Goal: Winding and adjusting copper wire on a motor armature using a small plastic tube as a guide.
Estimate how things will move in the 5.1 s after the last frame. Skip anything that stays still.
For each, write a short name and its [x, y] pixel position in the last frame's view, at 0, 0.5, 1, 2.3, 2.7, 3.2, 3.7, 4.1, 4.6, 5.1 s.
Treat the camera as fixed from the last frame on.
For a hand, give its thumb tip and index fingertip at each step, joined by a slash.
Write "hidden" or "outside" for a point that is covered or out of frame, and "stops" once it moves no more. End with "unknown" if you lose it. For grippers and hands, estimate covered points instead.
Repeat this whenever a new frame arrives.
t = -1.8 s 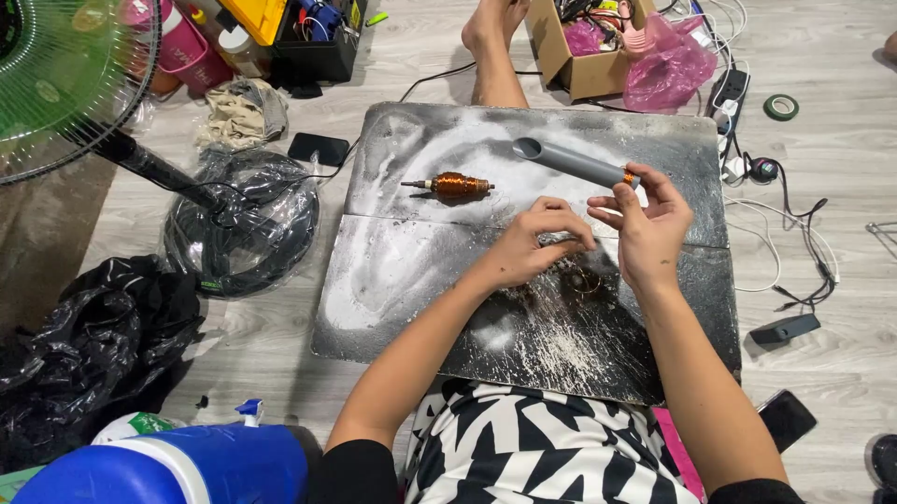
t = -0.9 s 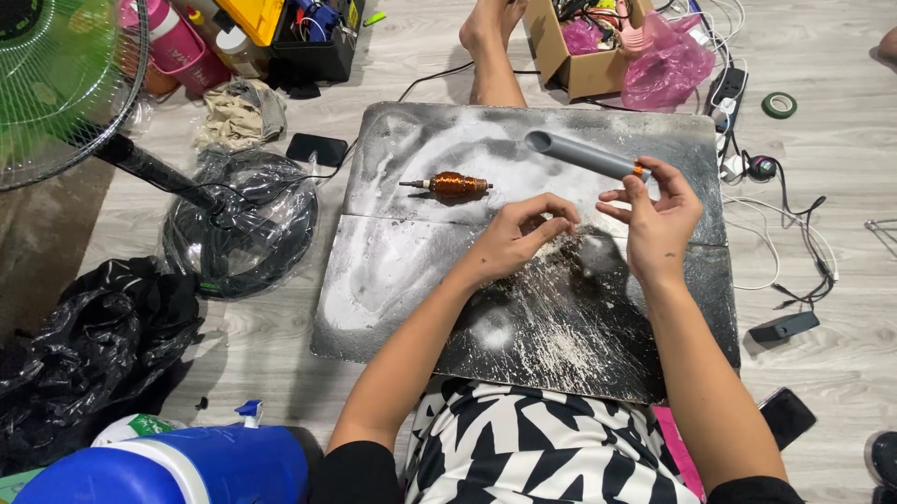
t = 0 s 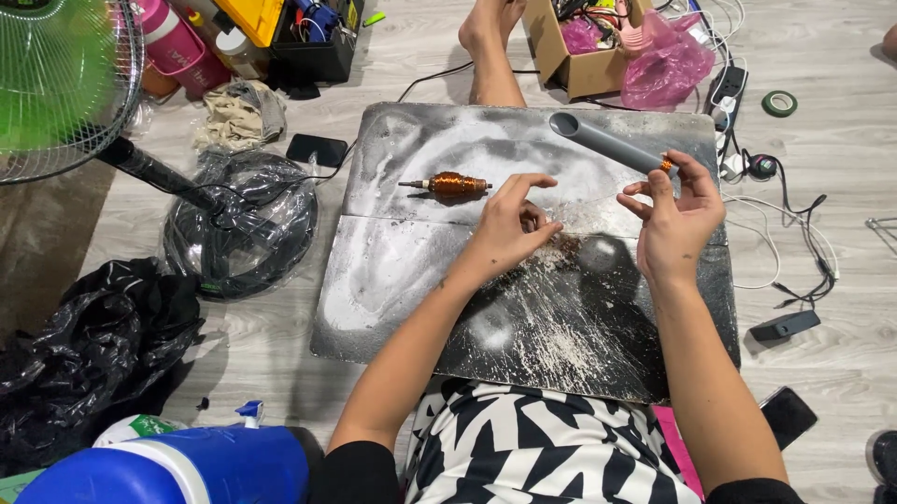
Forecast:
gray plastic tube with copper coil: [612, 146] [613, 149] [592, 157] [741, 132] [779, 127] [658, 134] [626, 153] [593, 175] [544, 194] [529, 192]
loose thin copper wire: [555, 248] [557, 251] [559, 260] [502, 237] [493, 234] [517, 252] [541, 269] [561, 284] stops
left hand: [554, 223]/[554, 183] [556, 227]/[560, 226] [569, 253]/[571, 250] [481, 174]/[467, 179] [477, 171]/[467, 173] [580, 308]/[614, 265] [568, 297]/[580, 258] [558, 211]/[561, 184] [554, 192]/[562, 163] [548, 189]/[549, 160]
right hand: [659, 167]/[671, 154] [659, 168]/[670, 155] [640, 175]/[650, 161] [783, 162]/[804, 152] [824, 162]/[848, 157] [727, 129]/[780, 80] [686, 149]/[724, 99] [641, 159]/[663, 112] [578, 189]/[591, 151] [569, 187]/[570, 189]

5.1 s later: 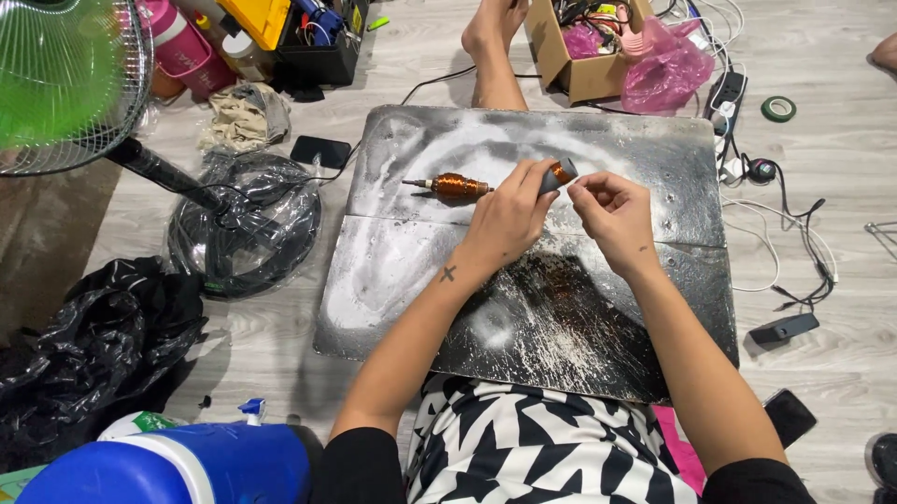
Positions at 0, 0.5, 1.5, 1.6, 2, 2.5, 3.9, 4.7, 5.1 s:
gray plastic tube with copper coil: [533, 190] [527, 204] [524, 223] [524, 219] [526, 200] [523, 212] [528, 206] stops
left hand: [551, 188]/[552, 159] [541, 204]/[556, 202] [542, 230]/[544, 229] [541, 221]/[543, 222] [552, 191]/[547, 210] [548, 178]/[555, 193] [556, 181]/[559, 184] [549, 174]/[548, 172] [554, 179]/[550, 177]
right hand: [572, 186]/[573, 187] [567, 206]/[568, 204] [559, 237]/[559, 233] [559, 231]/[560, 226] [572, 212]/[576, 194] [585, 197]/[575, 177] [572, 195]/[572, 197] [573, 202]/[575, 204] [573, 203]/[578, 206]

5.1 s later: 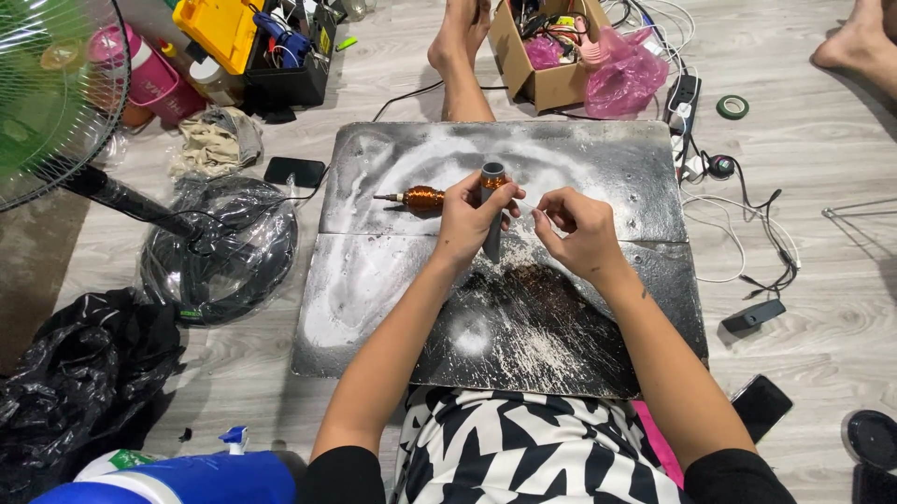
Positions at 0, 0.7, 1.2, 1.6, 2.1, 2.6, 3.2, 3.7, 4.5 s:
gray plastic tube with copper coil: [492, 211] [493, 214] [496, 222] [495, 220] [494, 218] [500, 223] [499, 221] [501, 238] [492, 235]
left hand: [515, 186]/[512, 183] [513, 184]/[512, 187] [515, 186]/[516, 193] [514, 185]/[515, 190] [511, 179]/[512, 187] [521, 190]/[519, 198] [520, 185]/[519, 192] [531, 210]/[529, 215] [521, 198]/[521, 213]
right hand: [536, 207]/[541, 211] [532, 218]/[535, 217] [533, 222]/[536, 223] [533, 221]/[536, 221] [533, 222]/[534, 222] [536, 223]/[533, 209] [530, 230]/[536, 207] [531, 229]/[526, 198] [547, 223]/[541, 209]

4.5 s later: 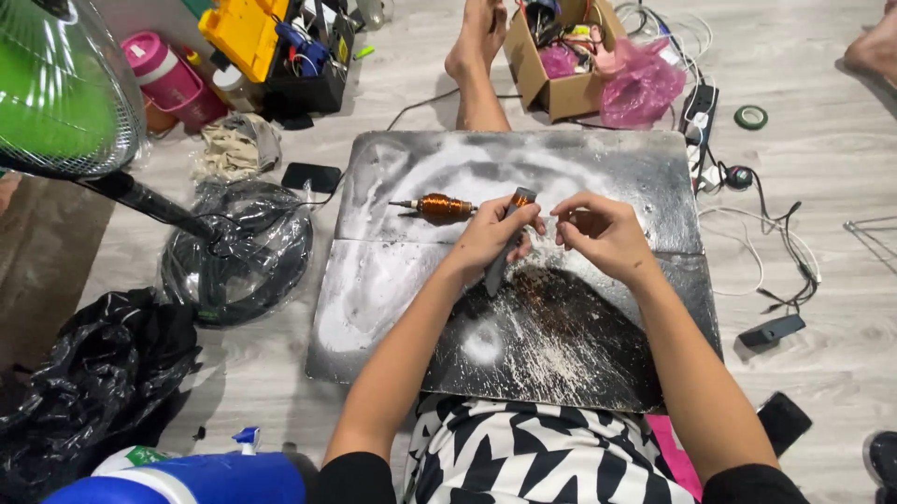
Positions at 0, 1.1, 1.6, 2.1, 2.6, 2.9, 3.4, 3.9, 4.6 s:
right hand: [562, 229]/[556, 216] [559, 222]/[551, 234] [555, 226]/[552, 228] [550, 228]/[546, 224] [555, 228]/[547, 232] [553, 230]/[548, 225] [549, 230]/[544, 220] [559, 220]/[554, 228] [557, 222]/[570, 215]

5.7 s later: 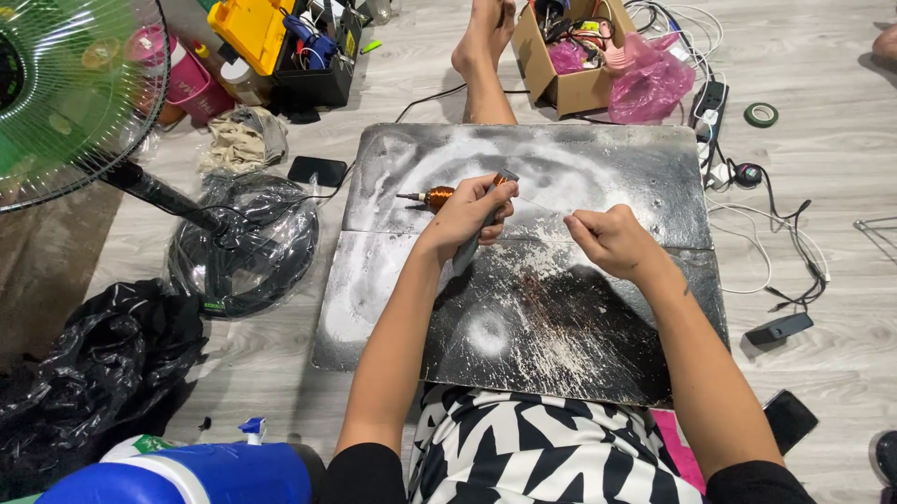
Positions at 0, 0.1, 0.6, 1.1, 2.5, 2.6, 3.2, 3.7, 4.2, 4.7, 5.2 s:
gray plastic tube with copper coil: [481, 221] [481, 221] [478, 219] [469, 216] [492, 224] [488, 222] [458, 209] [448, 210] [432, 202] [494, 214] [498, 230]
left hand: [515, 182]/[511, 202] [511, 177]/[511, 197] [509, 181]/[505, 185] [495, 168]/[495, 184] [530, 198]/[521, 214] [524, 194]/[518, 208] [486, 169]/[481, 181] [477, 170]/[471, 185] [459, 163]/[457, 178] [534, 202]/[529, 217] [526, 236]/[523, 214]
right hand: [570, 218]/[598, 242] [571, 218]/[599, 242] [579, 215]/[609, 240] [586, 210]/[616, 239] [547, 228]/[546, 216] [548, 230]/[548, 218] [551, 238]/[548, 225] [550, 248]/[535, 229] [564, 240]/[557, 209] [531, 231]/[533, 214] [542, 225]/[542, 224]

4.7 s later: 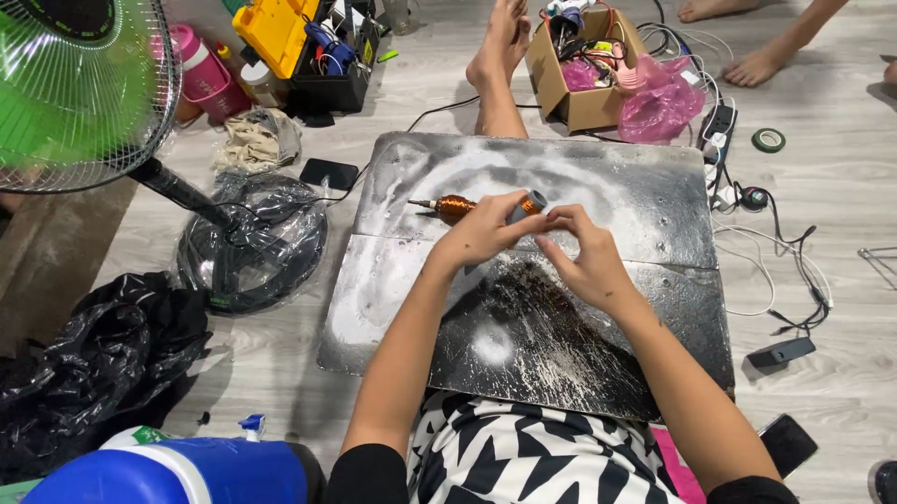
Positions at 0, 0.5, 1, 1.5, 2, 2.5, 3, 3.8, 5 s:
gray plastic tube with copper coil: [507, 220] [509, 236] [519, 222] [522, 223] [565, 225] [603, 164] [608, 154] [660, 130] [650, 134]
loose thin copper wire: [554, 300] [553, 301] [555, 303] [555, 302] [563, 299] [560, 291] [557, 286] [555, 280] [544, 287]
left hand: [548, 210]/[541, 225] [537, 243]/[536, 221] [545, 226]/[547, 210] [548, 231]/[535, 223] [561, 236]/[548, 208] [582, 222]/[575, 206] [578, 230]/[558, 209] [573, 235]/[547, 212] [570, 221]/[548, 203]
right hand: [542, 238]/[545, 221] [554, 233]/[554, 232] [561, 229]/[561, 226] [564, 234]/[583, 185] [561, 242]/[561, 219] [594, 219]/[604, 194] [599, 207]/[608, 184] [639, 187]/[651, 167] [636, 190]/[646, 170]

